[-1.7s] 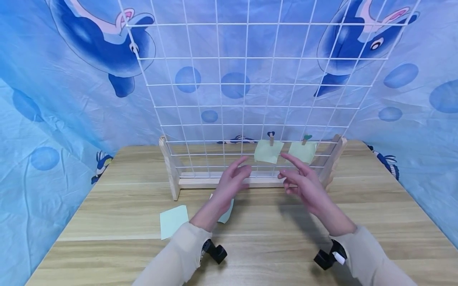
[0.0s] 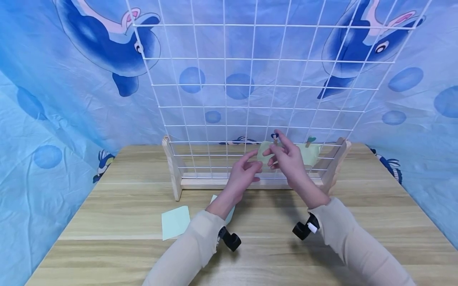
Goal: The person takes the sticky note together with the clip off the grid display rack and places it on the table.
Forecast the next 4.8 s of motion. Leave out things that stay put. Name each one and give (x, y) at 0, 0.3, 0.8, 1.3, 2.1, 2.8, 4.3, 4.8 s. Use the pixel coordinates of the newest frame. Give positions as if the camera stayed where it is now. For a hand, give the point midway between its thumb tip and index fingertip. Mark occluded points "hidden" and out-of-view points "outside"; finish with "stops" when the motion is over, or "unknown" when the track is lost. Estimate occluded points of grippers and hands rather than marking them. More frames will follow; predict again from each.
pale green sticky note: (268, 154) (268, 154) (269, 155) (268, 156) (264, 163) (262, 168) (257, 176) (257, 185)
wooden clip with dark blue decoration: (275, 139) (275, 138) (275, 140) (276, 140) (275, 144) (275, 150) (287, 169) (299, 184)
left hand: (257, 157) (258, 158) (257, 158) (256, 160) (249, 168) (247, 172) (244, 184) (243, 193)
right hand: (270, 136) (270, 136) (269, 139) (269, 138) (270, 143) (270, 151) (282, 171) (295, 187)

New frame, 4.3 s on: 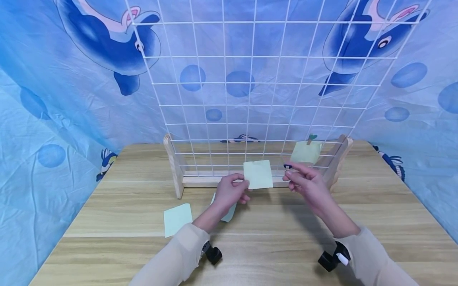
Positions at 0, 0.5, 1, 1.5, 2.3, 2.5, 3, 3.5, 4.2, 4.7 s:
pale green sticky note: (258, 174) (258, 183) (260, 189) (259, 195) (261, 201) (259, 201) (265, 203) stops
wooden clip with dark blue decoration: (288, 167) (300, 182) (312, 194) (320, 213) (326, 221) (328, 221) (329, 224) stops
left hand: (245, 183) (244, 191) (246, 196) (244, 198) (247, 203) (245, 199) (244, 196) (245, 197) (251, 196) (265, 187)
right hand: (283, 169) (296, 185) (307, 198) (316, 217) (323, 226) (325, 226) (324, 229) (324, 228) (321, 209) (317, 196)

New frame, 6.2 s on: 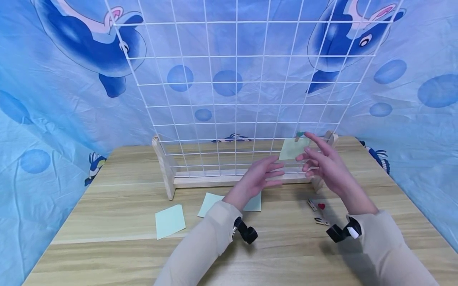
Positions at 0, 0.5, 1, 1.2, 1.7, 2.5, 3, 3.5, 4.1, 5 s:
pale green sticky note: (293, 149) (293, 149) (293, 149) (293, 149) (292, 150) (293, 151) (294, 154) (293, 167) (291, 172) (290, 191)
wooden clip with green decoration: (298, 137) (298, 137) (297, 134) (298, 134) (299, 133) (300, 131) (303, 131) (308, 134) (314, 146) (338, 189)
left hand: (277, 157) (281, 157) (281, 157) (281, 157) (281, 157) (281, 157) (279, 159) (274, 165) (271, 174) (272, 184)
right hand: (303, 140) (296, 131) (293, 132) (293, 133) (292, 131) (295, 131) (298, 130) (302, 133) (308, 146) (334, 189)

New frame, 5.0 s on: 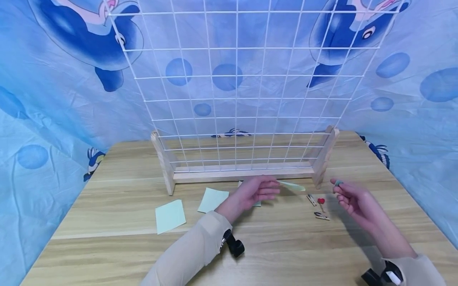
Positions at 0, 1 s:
pale green sticky note: (291, 187) (286, 195)
wooden clip with green decoration: (338, 184) (336, 195)
left hand: (272, 180) (274, 190)
right hand: (334, 184) (335, 194)

